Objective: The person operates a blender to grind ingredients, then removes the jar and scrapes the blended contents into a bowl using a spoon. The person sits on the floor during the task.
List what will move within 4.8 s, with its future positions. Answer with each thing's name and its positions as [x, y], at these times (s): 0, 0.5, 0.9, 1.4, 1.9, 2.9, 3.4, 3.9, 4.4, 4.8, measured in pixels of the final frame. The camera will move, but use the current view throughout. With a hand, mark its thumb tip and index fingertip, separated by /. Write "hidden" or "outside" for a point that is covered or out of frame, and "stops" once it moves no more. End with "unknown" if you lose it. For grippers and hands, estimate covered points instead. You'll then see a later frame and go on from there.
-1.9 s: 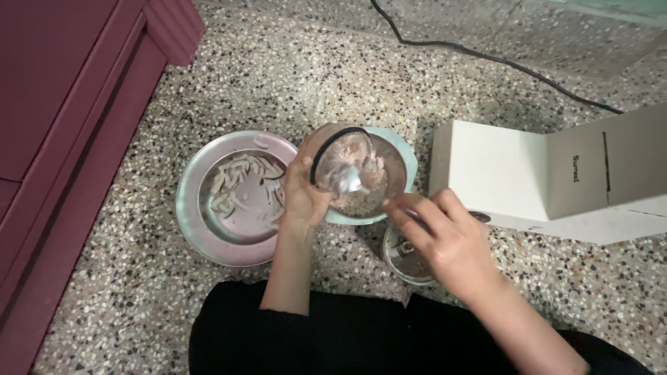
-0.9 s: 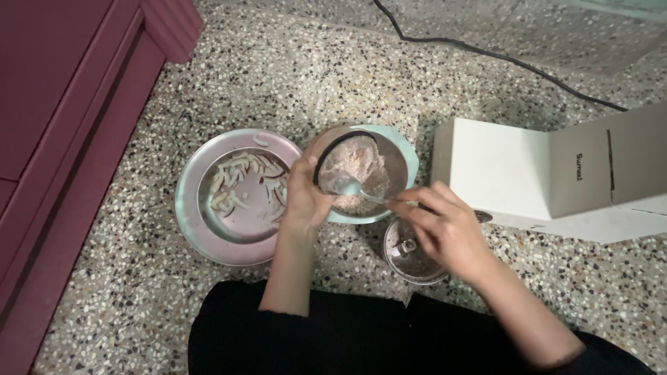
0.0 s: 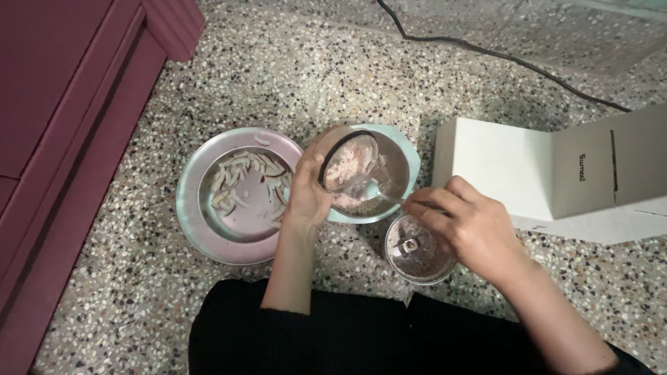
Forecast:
steel spoon: [398, 200] [395, 194] [390, 188] [383, 196] [391, 192] [385, 192] [384, 198] [389, 188] [391, 181] [386, 189]
left hand: [322, 156]/[333, 129] [326, 156]/[336, 128] [325, 154]/[336, 125] [329, 153]/[335, 124] [329, 151]/[334, 126] [347, 156]/[337, 126] [342, 149]/[339, 128] [336, 144]/[338, 133] [320, 146]/[337, 130] [348, 152]/[341, 125]
right hand: [426, 223]/[408, 205] [426, 214]/[402, 192] [416, 209]/[395, 187] [405, 223]/[389, 197] [415, 204]/[397, 192] [412, 221]/[398, 197] [408, 225]/[391, 200] [420, 213]/[398, 190] [421, 207]/[401, 181] [413, 216]/[391, 193]

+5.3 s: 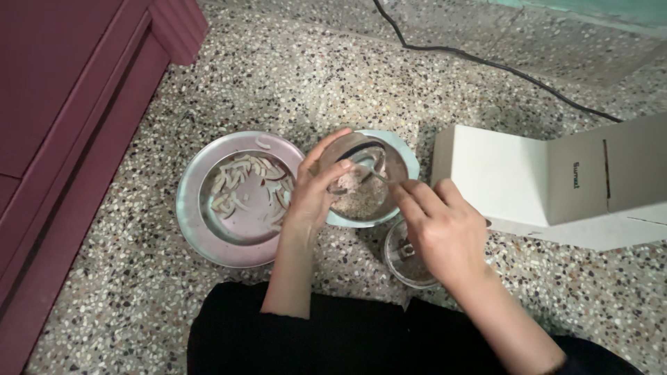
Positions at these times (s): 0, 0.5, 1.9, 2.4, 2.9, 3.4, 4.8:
steel spoon: [387, 181] [386, 193] [386, 182] [379, 187] [380, 192] [382, 194] [387, 186]
left hand: [353, 167]/[346, 132] [347, 165]/[345, 129] [340, 167]/[341, 131] [336, 166]/[339, 129] [334, 165]/[338, 129] [339, 167]/[339, 130] [348, 173]/[346, 132]

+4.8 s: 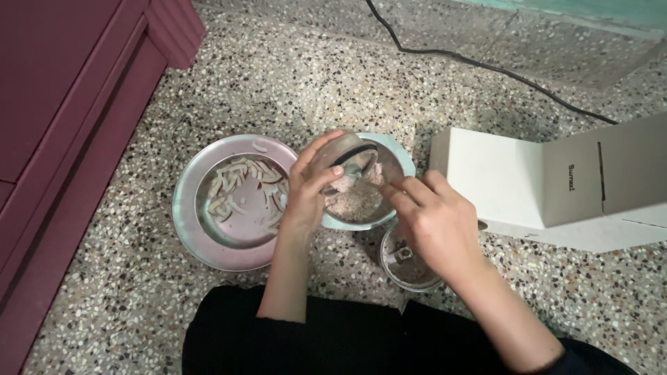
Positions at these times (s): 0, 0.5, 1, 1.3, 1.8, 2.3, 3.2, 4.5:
steel spoon: [379, 186] [381, 185] [383, 183] [386, 205] [389, 193] [385, 199] [388, 212] [398, 209]
left hand: [340, 174]/[337, 133] [342, 174]/[339, 136] [345, 174]/[340, 134] [349, 177]/[344, 139] [352, 179]/[345, 140] [347, 177]/[344, 137] [360, 180]/[352, 141] [331, 151]/[323, 124]
right hand: [409, 216]/[386, 189] [416, 216]/[393, 190] [417, 216]/[397, 191] [411, 219]/[395, 204] [418, 211]/[405, 201] [414, 226]/[394, 202] [417, 244]/[397, 213] [426, 226]/[410, 211]

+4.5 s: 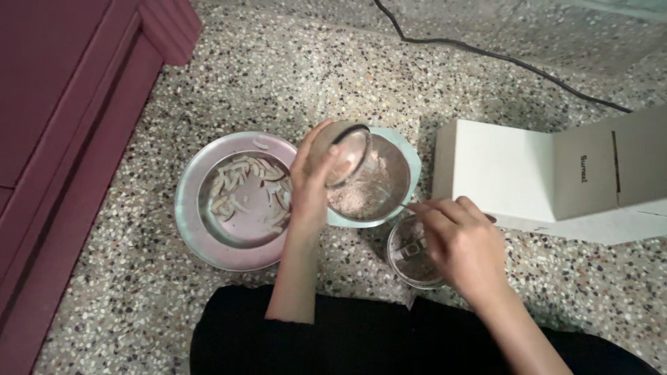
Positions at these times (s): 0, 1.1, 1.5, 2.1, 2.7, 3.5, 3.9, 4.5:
clear plastic jar lid with black gasket: [343, 153] [340, 149] [351, 160] [349, 154] [343, 152] [350, 160] [351, 164] [338, 158]
left hand: [335, 147]/[327, 120] [314, 136]/[317, 121] [373, 172]/[355, 133] [355, 165]/[347, 129] [339, 161]/[331, 124] [321, 152]/[337, 125] [365, 181]/[356, 135] [355, 172]/[341, 124]
right hand: [433, 222]/[416, 208] [444, 213]/[433, 203] [415, 195]/[414, 186] [373, 170]/[364, 152] [375, 178]/[380, 173] [385, 150]/[389, 143] [380, 155]/[383, 150] [371, 185]/[370, 181]

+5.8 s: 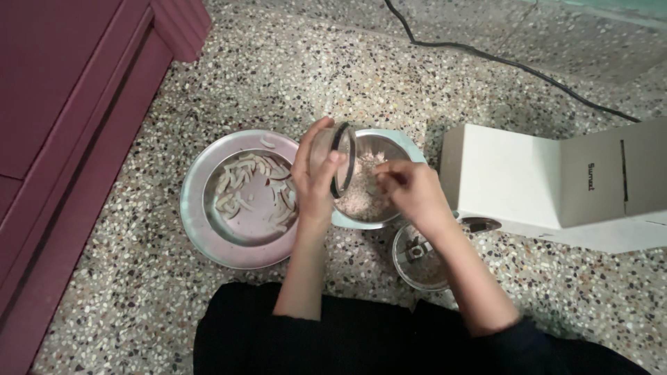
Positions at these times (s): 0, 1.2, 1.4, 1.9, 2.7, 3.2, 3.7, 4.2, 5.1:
clear plastic jar lid with black gasket: [333, 158] [346, 181] [348, 183] [354, 175] [349, 173] [335, 164] [332, 161] [330, 163] [351, 170]
steel spoon: [417, 201] [417, 201] [417, 201] [417, 201] [417, 201] [407, 196] [408, 176] [401, 184] [401, 200]
left hand: [337, 153]/[325, 121] [312, 184]/[344, 136] [323, 159]/[352, 140] [365, 194]/[368, 146] [328, 145]/[348, 133] [297, 143]/[327, 137] [305, 146]/[318, 131] [297, 144]/[322, 133] [371, 177]/[354, 135]
right hand: [381, 180]/[374, 174] [373, 169]/[383, 166] [375, 165]/[381, 159] [383, 170]/[385, 164] [380, 179]/[390, 188] [406, 207]/[421, 196] [439, 200]/[418, 181] [435, 209]/[421, 189] [433, 227]/[416, 198]

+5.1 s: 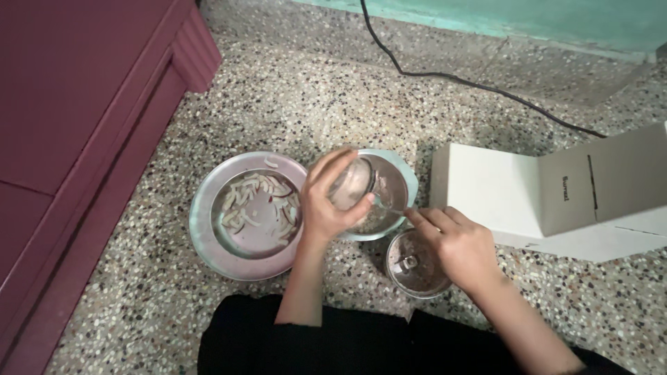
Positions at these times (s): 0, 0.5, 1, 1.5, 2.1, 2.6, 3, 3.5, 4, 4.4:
steel spoon: [396, 210] [376, 209] [384, 188] [377, 189] [365, 220] [361, 196] [377, 209] [398, 215] [412, 212] [405, 213]
left hand: [369, 190]/[353, 152] [317, 164]/[348, 155] [309, 166]/[346, 152] [306, 169]/[342, 149] [302, 170]/[334, 155] [300, 166]/[336, 152] [303, 173]/[335, 144] [323, 183]/[339, 144] [360, 185]/[343, 148] [367, 186]/[337, 148]
right hand: [428, 237]/[411, 210] [410, 235]/[384, 213] [403, 212]/[392, 192] [406, 220]/[388, 195] [399, 248]/[372, 221] [400, 227]/[374, 201] [414, 222]/[380, 208] [427, 222]/[406, 215] [432, 223]/[417, 214] [425, 232]/[409, 215]

